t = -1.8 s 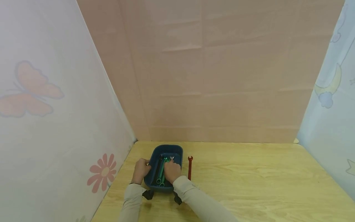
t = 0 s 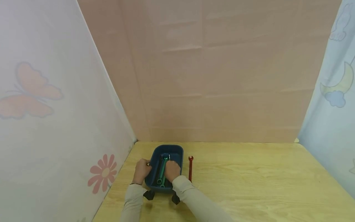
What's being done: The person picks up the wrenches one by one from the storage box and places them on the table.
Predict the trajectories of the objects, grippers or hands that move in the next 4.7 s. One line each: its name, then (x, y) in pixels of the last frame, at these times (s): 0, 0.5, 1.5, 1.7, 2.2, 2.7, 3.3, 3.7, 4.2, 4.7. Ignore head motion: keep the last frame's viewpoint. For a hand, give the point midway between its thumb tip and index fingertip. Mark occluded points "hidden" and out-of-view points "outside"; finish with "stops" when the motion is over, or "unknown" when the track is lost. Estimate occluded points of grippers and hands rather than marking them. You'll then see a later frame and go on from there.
silver open-ended wrench: (169, 166) (170, 166) (169, 165) (170, 164) (170, 163) (170, 160) (171, 159) (171, 158) (173, 158) (176, 157)
right hand: (169, 171) (169, 172) (169, 173) (170, 173) (170, 170) (170, 169) (172, 167) (173, 165) (174, 165) (177, 164)

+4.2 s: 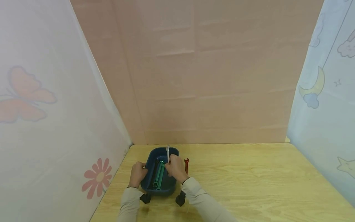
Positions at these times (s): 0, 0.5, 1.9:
silver open-ended wrench: (168, 160) (171, 159) (179, 157)
right hand: (170, 166) (172, 166) (181, 163)

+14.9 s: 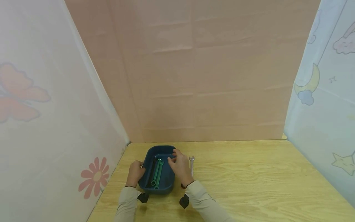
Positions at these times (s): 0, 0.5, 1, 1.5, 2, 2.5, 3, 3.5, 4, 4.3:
right hand: (172, 156) (170, 157) (169, 158) (167, 160) (165, 163) (164, 164) (163, 164) (162, 166) (164, 168) unknown

